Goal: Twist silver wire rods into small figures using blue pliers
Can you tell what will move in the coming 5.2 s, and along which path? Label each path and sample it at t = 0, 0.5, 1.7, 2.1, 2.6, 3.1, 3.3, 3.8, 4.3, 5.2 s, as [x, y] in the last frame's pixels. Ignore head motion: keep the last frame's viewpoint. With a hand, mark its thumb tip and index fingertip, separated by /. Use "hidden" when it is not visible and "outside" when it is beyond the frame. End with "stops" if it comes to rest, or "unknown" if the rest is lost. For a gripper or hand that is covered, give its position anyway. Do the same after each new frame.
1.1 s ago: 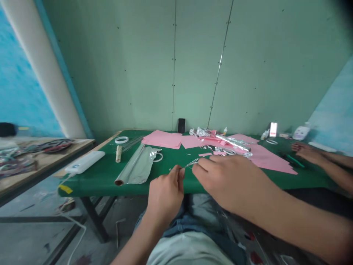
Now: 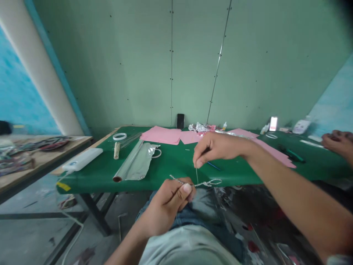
twisted silver wire figure: [199, 184] [181, 157] [199, 176] [184, 153] [179, 150] [180, 151] [193, 164] [201, 168] [204, 174] [204, 170]
left hand: [192, 181]/[184, 206] [174, 163]/[178, 173] [191, 179]/[187, 194] [172, 159]/[177, 166] [173, 149]/[173, 169] [174, 156]/[179, 171] [182, 168]/[191, 177] [190, 178]/[199, 170] [200, 185]/[201, 191] [199, 174]/[199, 187]
right hand: [197, 167]/[195, 170] [206, 170]/[200, 177] [202, 158]/[206, 164] [206, 161]/[199, 167] [197, 165]/[197, 172] [206, 175]/[204, 168] [198, 185]/[195, 178] [199, 176]/[198, 172] [202, 173]/[201, 178] [201, 172]/[200, 168]

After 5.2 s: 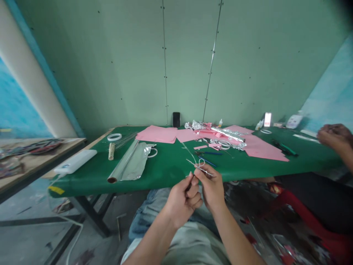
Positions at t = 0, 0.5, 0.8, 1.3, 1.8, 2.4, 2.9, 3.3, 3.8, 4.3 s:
left hand: [193, 172]/[193, 185] [196, 177]/[197, 192] [197, 174]/[195, 191] [197, 180]/[193, 188] [191, 172]/[193, 173] [189, 171]/[191, 186] [196, 176]/[197, 182] [193, 174]/[192, 183] [195, 175]/[191, 185] [190, 171]/[188, 181]
right hand: [194, 170]/[194, 166] [197, 173]/[194, 167] [197, 172]/[197, 172] [198, 173]/[196, 177] [190, 169]/[187, 164] [198, 173]/[199, 170] [199, 166]/[201, 183] [205, 172]/[198, 160] [200, 173]/[198, 175] [199, 176]/[194, 170]

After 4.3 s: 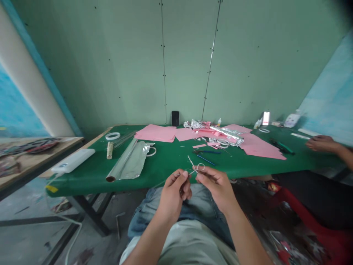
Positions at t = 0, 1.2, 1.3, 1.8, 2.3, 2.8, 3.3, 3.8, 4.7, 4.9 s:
twisted silver wire figure: [195, 171] [191, 167] [190, 168] [187, 167] [199, 179] [181, 173] [181, 148] [192, 166] [178, 147] [183, 153]
left hand: [188, 170]/[187, 180] [187, 176]/[194, 172] [192, 173]/[197, 177] [192, 170]/[192, 178] [200, 183]/[194, 191] [187, 171]/[185, 182] [184, 147]/[182, 159] [191, 168]/[188, 176] [178, 146]/[176, 156] [183, 153]/[180, 161]
right hand: [197, 174]/[192, 168] [194, 177]/[191, 174] [199, 175]/[195, 173] [204, 174]/[200, 176] [185, 166]/[189, 173] [178, 163]/[180, 167] [205, 156]/[202, 158] [189, 152]/[189, 161] [200, 149]/[199, 153] [195, 148]/[192, 154]

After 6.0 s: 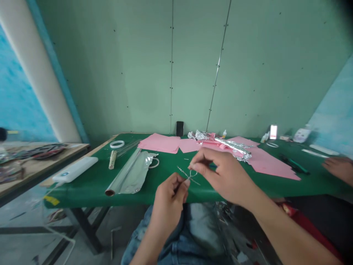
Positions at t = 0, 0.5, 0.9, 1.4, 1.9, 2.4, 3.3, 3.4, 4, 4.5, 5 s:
twisted silver wire figure: [189, 177] [186, 179] [186, 177] [193, 185] [197, 189] [198, 193] [188, 181] [188, 182] [188, 187] [194, 194] [196, 194]
left hand: [188, 178]/[183, 193] [183, 188]/[185, 192] [182, 185]/[186, 188] [192, 185]/[188, 199] [197, 188]/[189, 200] [195, 197]/[196, 204] [187, 186]/[186, 186] [187, 187]/[187, 189] [175, 181]/[173, 181] [196, 192]/[194, 209] [197, 192]/[199, 206]
right hand: [196, 167]/[194, 173] [193, 196]/[195, 187] [194, 188]/[187, 185] [200, 204]/[197, 201] [209, 171]/[207, 176] [199, 185]/[194, 190] [190, 178]/[201, 190] [191, 181]/[202, 193] [193, 179]/[202, 193] [196, 186]/[203, 196] [195, 184]/[203, 194]

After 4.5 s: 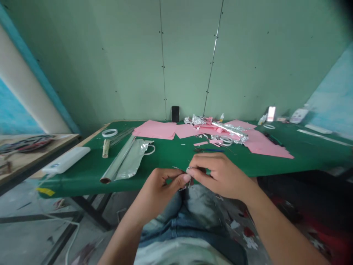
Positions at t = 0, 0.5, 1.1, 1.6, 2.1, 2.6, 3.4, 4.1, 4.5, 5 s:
twisted silver wire figure: [188, 177] [190, 178] [179, 173] [179, 179] [177, 170] [179, 178] [182, 183] stops
blue-handled pliers: [208, 150] [208, 150] [208, 150] [207, 172] [205, 157] [201, 199] [197, 207] [195, 211] stops
left hand: [190, 176]/[188, 192] [191, 176]/[193, 189] [180, 172]/[185, 180] [181, 179]/[183, 188] [181, 171]/[180, 176] [182, 185]/[181, 185] [185, 195]/[183, 189] [191, 197]/[187, 192] [189, 194]/[186, 193] [190, 195]/[186, 198]
right hand: [190, 169]/[197, 180] [188, 168]/[198, 177] [204, 154]/[205, 148] [206, 176]/[200, 163] [200, 159]/[199, 150] [213, 197]/[199, 168] [208, 203]/[198, 172] [207, 203]/[199, 172] [207, 204]/[202, 171] [206, 207]/[200, 172]

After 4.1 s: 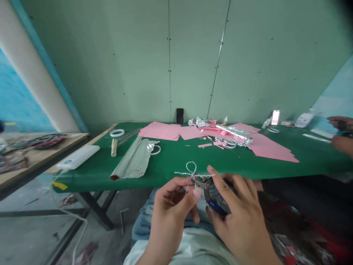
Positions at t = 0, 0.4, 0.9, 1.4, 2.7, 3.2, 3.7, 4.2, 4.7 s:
twisted silver wire figure: [192, 177] [195, 176] [195, 178] [195, 179] [198, 180] [200, 179] [191, 176] [195, 181] [198, 183]
blue-handled pliers: [210, 196] [211, 195] [210, 197] [211, 198] [215, 174] [226, 177] [221, 188] [207, 198] [209, 199]
left hand: [201, 189]/[197, 186] [200, 187]/[195, 187] [200, 188]/[196, 191] [204, 191]/[203, 194] [202, 182]/[194, 182] [204, 184]/[200, 185] [194, 181]/[190, 190] [200, 186]/[194, 195] [204, 191]/[198, 197]
right hand: [214, 198]/[208, 168] [214, 199]/[210, 167] [213, 202]/[208, 168] [216, 201]/[208, 170] [205, 178]/[205, 163] [208, 177]/[207, 172] [212, 190]/[213, 166] [208, 204]/[198, 178] [209, 205]/[197, 178]

